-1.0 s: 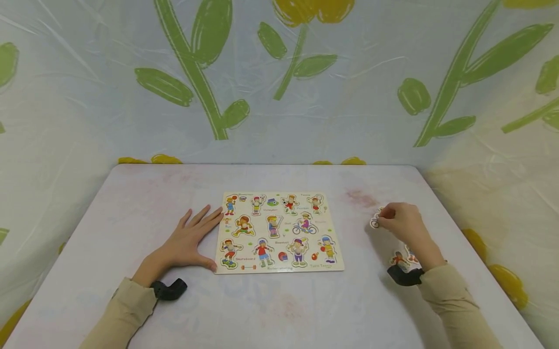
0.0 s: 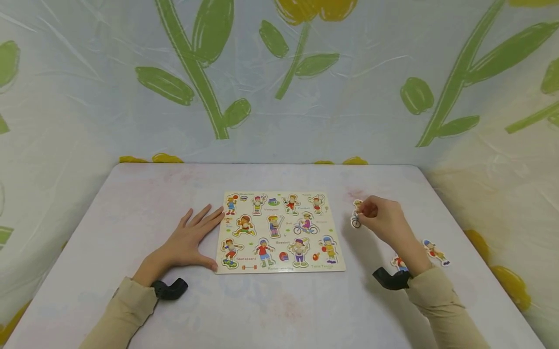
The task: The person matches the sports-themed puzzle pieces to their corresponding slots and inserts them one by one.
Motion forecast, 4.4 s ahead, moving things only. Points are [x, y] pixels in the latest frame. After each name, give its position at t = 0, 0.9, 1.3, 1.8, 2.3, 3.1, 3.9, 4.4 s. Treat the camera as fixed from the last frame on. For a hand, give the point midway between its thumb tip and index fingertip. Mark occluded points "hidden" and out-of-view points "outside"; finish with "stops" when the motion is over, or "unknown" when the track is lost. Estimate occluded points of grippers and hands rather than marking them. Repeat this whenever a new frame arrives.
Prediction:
cyclist puzzle piece: [358, 215] [339, 212] [331, 214] [316, 214] [306, 220] stops
right hand: [369, 215] [350, 212] [340, 212] [326, 212] [317, 219] [313, 225] [311, 223] [335, 219]

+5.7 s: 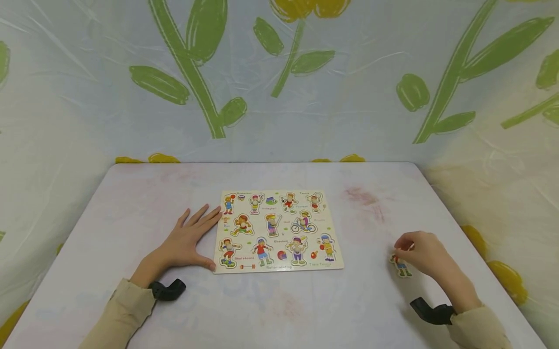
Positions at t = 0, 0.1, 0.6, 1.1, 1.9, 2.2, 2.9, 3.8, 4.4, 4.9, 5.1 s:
roller skater puzzle piece: [400, 265] [400, 265] [400, 264] [391, 262] [365, 253] [355, 250] [324, 245] [277, 246] [262, 251] stops
right hand: [404, 252] [407, 255] [408, 261] [399, 261] [373, 254] [363, 251] [329, 244] [283, 244] [270, 250] stops

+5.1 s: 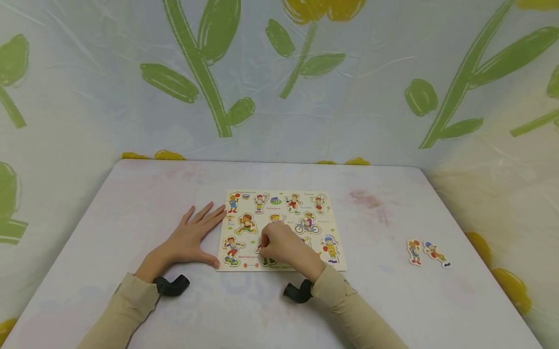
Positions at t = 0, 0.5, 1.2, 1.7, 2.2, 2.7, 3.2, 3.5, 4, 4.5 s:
right hand: [273, 252] [273, 246] [299, 241] [324, 241] [346, 241] [372, 243] [403, 242] [421, 246] [424, 252] [416, 251]

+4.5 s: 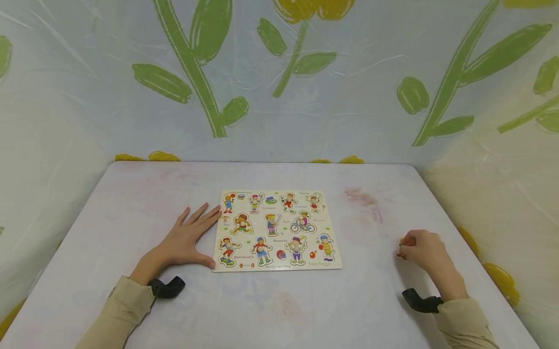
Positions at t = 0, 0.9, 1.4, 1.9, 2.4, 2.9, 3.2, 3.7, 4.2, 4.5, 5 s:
basketball player puzzle piece: [403, 247] [375, 237] [356, 229] [339, 221] [322, 215] [298, 209] [282, 205] [256, 201] [234, 199] [228, 201] [228, 203]
right hand: [410, 247] [383, 238] [364, 229] [348, 222] [332, 216] [307, 209] [291, 206] [266, 201] [241, 198] [238, 200] [237, 204]

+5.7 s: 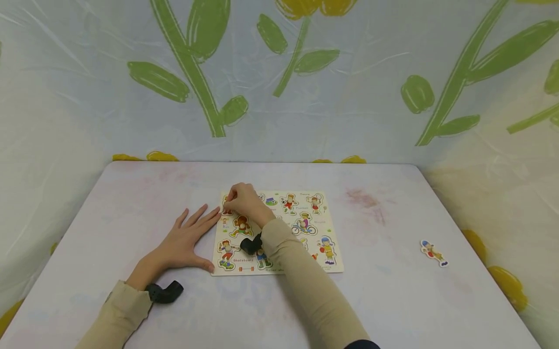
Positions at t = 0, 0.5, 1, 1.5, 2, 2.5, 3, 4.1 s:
right hand: [236, 205] [235, 206] [233, 206] [257, 207] [302, 207] [351, 215] [404, 224] [445, 252]

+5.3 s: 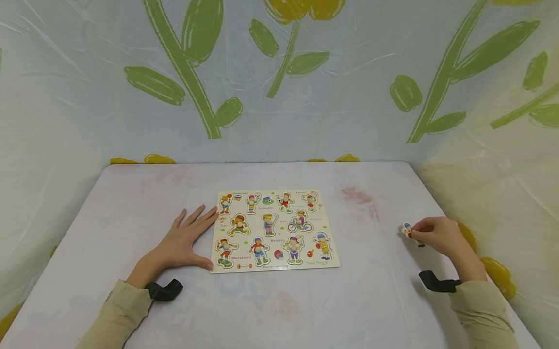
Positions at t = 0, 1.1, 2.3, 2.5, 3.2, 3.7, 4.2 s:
bowler with blue cap puzzle piece: [411, 234] [372, 227] [330, 240] [325, 244] stops
right hand: [420, 235] [381, 227] [339, 241] [335, 244] [332, 245] stops

